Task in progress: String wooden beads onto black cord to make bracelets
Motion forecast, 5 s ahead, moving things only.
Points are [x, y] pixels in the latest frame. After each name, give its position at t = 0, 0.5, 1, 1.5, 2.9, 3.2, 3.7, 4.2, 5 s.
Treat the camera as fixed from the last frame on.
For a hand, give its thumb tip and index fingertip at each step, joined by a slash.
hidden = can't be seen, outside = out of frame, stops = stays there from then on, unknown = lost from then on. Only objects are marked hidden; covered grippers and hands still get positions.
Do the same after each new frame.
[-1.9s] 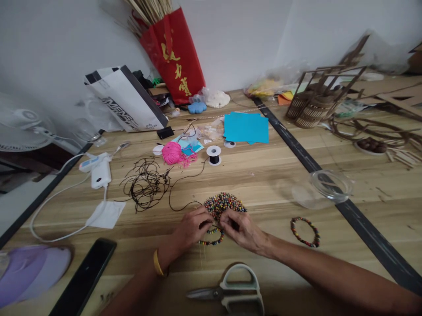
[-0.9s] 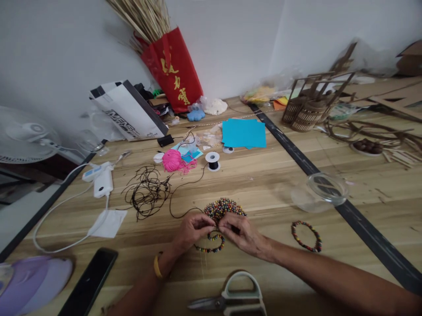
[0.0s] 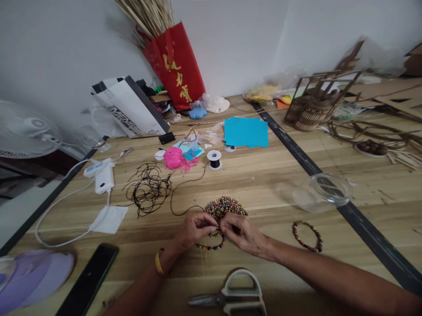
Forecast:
right hand: [222, 229]/[223, 235] [222, 229]/[223, 235] [218, 232]/[220, 232] [219, 231]/[224, 234] [220, 233]/[221, 235] [220, 237]/[225, 239] [221, 227]/[220, 232] [222, 232]/[221, 237] [221, 227]/[221, 232]

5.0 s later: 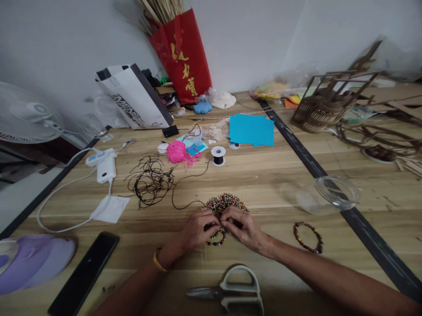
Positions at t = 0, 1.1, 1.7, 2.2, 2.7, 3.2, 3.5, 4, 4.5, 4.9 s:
right hand: [223, 223]/[222, 228] [221, 224]/[223, 230] [222, 224]/[224, 231] [221, 226]/[223, 232] [222, 225]/[223, 231] [222, 225]/[224, 232] [222, 226]/[224, 233] [222, 226]/[224, 233] [219, 228]/[222, 230] [219, 230]/[223, 229]

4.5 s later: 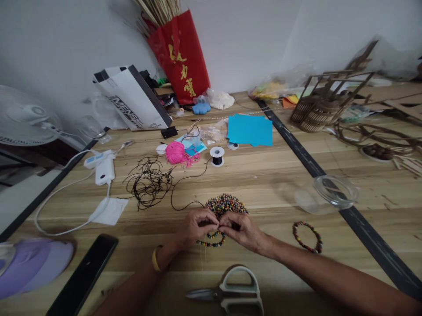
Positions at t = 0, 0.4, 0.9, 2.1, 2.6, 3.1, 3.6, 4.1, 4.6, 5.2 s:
left hand: [220, 228]/[218, 228] [220, 230]/[217, 228] [221, 228]/[218, 229] [218, 225]/[216, 227] [220, 226]/[217, 228] [219, 224]/[217, 226] [213, 220]/[215, 221] [214, 220]/[215, 222] [218, 224]/[217, 223] [219, 227]/[218, 224]
right hand: [218, 229]/[221, 230] [218, 231]/[222, 230] [218, 231]/[221, 229] [219, 229]/[220, 230] [220, 227]/[221, 230] [220, 226]/[221, 230] [223, 221]/[224, 225] [222, 221]/[224, 226] [222, 224]/[224, 229] [222, 226]/[224, 231]

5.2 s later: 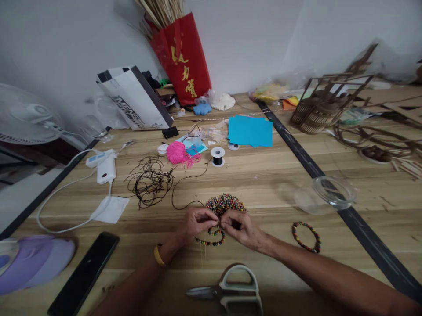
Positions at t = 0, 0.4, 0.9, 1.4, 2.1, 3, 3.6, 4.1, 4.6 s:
left hand: [219, 226]/[218, 223] [220, 225]/[218, 224] [219, 225]/[218, 224] [220, 225]/[219, 225] [221, 228]/[219, 226] [220, 224]/[218, 226] [213, 216]/[215, 218] [215, 219]/[216, 219] [216, 218]/[217, 220]

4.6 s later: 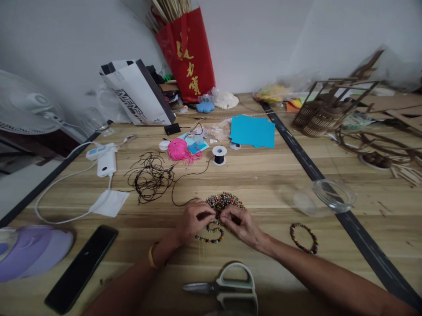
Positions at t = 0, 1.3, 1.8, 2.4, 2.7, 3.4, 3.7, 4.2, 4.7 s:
left hand: [216, 215]/[217, 217] [217, 220]/[218, 221] [217, 221]/[218, 221] [217, 223]/[217, 222] [219, 223]/[217, 223] [220, 222]/[217, 223] [214, 214]/[213, 216] stops
right hand: [221, 218]/[223, 223] [221, 220]/[223, 226] [221, 221]/[223, 227] [218, 224]/[221, 226] [218, 227]/[221, 225] [220, 224]/[221, 226] [220, 221]/[221, 223] stops

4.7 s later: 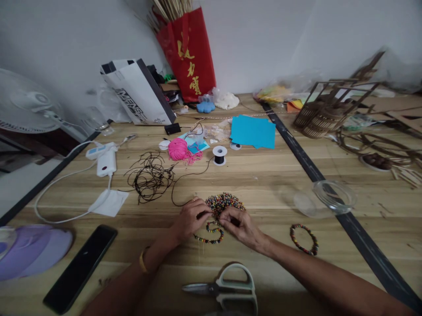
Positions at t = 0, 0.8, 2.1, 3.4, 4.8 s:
left hand: [212, 213]/[213, 215] [216, 222]/[216, 220] [217, 223]/[216, 221] [220, 224]/[218, 225] [214, 216]/[216, 219]

